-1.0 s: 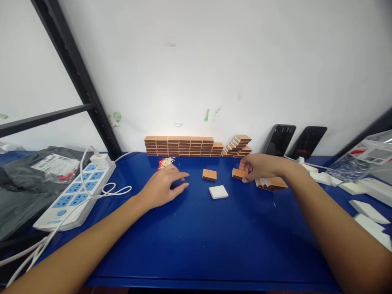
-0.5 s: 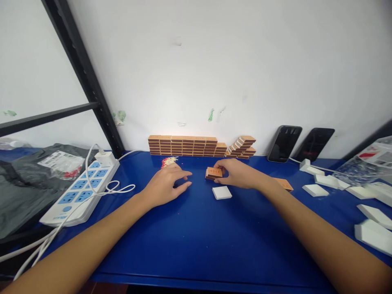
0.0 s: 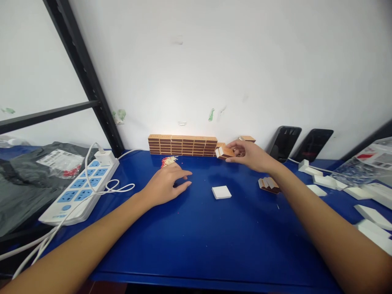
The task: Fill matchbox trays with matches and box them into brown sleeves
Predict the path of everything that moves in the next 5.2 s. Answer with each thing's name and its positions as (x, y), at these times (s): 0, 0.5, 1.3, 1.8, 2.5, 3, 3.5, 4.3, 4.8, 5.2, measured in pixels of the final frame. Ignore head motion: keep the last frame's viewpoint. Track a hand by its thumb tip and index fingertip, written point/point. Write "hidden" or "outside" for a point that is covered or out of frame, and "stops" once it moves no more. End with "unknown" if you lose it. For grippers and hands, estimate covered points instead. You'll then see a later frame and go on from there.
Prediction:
brown matchbox: (226, 149) (225, 141) stops
brown matchbox: (224, 154) (224, 145) stops
tall stack of brown matchbox sleeves: (244, 141) (241, 143) (237, 146) (237, 145) (233, 147) (225, 172) (220, 173) stops
small pile of brown matchboxes: (245, 154) (245, 154) (245, 154) (245, 154) (245, 154) (245, 154) (235, 154) (233, 153) (240, 153) (247, 153)
right hand: (225, 160)/(226, 150) (225, 148)/(226, 139) (235, 151)/(240, 138) (233, 151)/(240, 135) (236, 151)/(236, 139) (226, 180)/(221, 163) (235, 156)/(234, 152) (229, 154)/(231, 153) (231, 156)/(231, 157) (264, 186)/(258, 171)

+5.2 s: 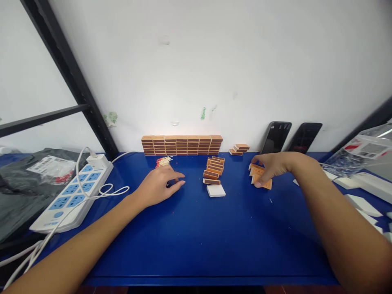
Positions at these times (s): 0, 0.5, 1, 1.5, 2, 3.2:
short stack of brown matchbox sleeves: (260, 176) (257, 173) (247, 168) (242, 166) (240, 162) (226, 148)
right hand: (258, 182)/(252, 167) (250, 180)/(256, 173) (248, 181)/(240, 161) (235, 176)/(236, 162) (232, 158)/(239, 166) (226, 155)/(227, 149)

